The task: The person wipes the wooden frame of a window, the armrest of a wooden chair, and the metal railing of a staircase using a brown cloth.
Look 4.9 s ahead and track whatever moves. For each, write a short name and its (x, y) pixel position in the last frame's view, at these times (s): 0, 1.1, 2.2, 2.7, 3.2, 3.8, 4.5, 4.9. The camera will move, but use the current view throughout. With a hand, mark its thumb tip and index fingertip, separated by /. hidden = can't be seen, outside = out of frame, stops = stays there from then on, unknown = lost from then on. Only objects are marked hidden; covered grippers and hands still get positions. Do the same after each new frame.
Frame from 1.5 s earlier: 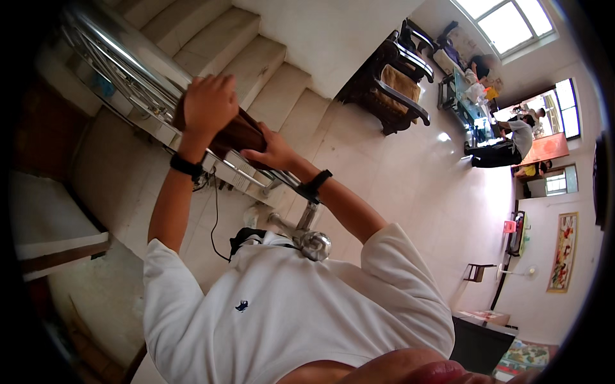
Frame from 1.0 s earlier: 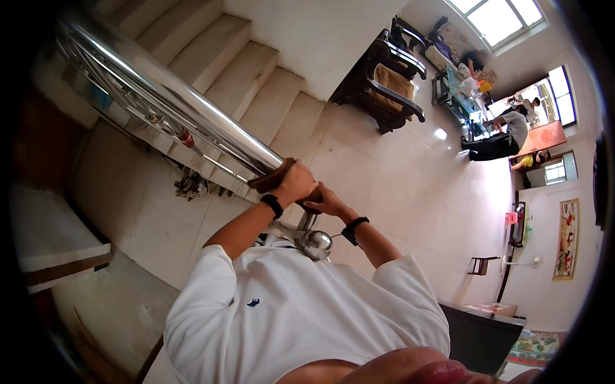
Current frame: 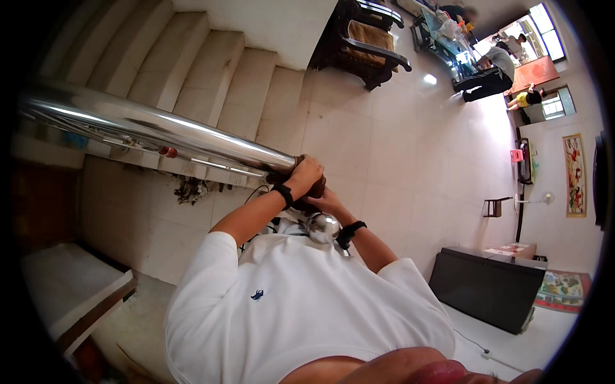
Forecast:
brown cloth: (309, 182) (303, 192) (281, 225) (323, 193) (359, 78) (368, 32) (335, 9) (335, 6)
left hand: (313, 175)/(314, 169) (311, 215)/(311, 195) (301, 237)/(281, 227) (314, 193)/(312, 195) (346, 85)/(343, 78) (363, 35)/(365, 24) outside outside
right hand: (303, 199)/(309, 183) (322, 194)/(304, 192) (309, 233)/(299, 226) (334, 182)/(323, 177) (378, 82)/(375, 74) (369, 30)/(367, 26) (332, 12)/(331, 4) (338, 8)/(334, 1)

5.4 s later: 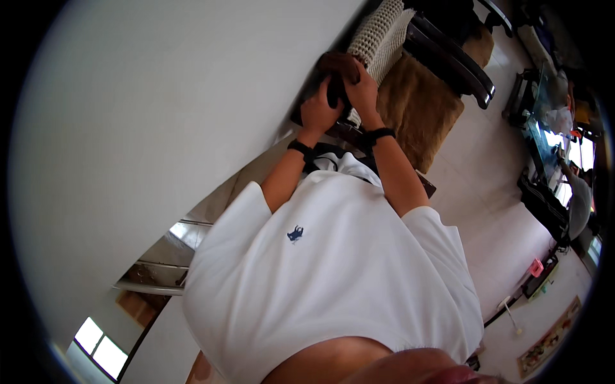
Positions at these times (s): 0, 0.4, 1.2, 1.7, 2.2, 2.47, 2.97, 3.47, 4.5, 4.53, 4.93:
brown cloth: (339, 66) (349, 71) (395, 70) (420, 71) (429, 46) (406, 10) (408, 2) (400, 8) outside outside outside
left hand: (342, 100)/(329, 74) (347, 103)/(330, 78) (376, 58)/(357, 31) (368, 46)/(352, 23) (390, 29)/(380, 0) (393, 33)/(379, 2) (393, 35)/(380, 8) (388, 29)/(372, 4) stops
right hand: (344, 73)/(352, 58) (360, 75)/(360, 59) (352, 74)/(353, 62) (430, 78)/(428, 64) (433, 53)/(431, 32) (415, 18)/outside (413, 5)/outside (406, 13)/outside outside outside (416, 2)/outside

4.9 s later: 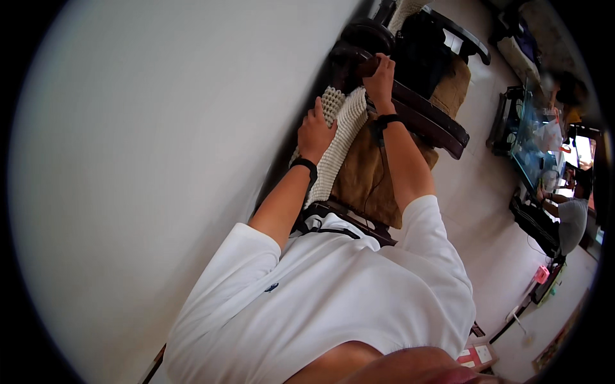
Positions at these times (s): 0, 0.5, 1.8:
brown cloth: (369, 66) (366, 63) (339, 77)
right hand: (368, 72)/(374, 53) (368, 71)/(371, 53) (344, 83)/(341, 68)

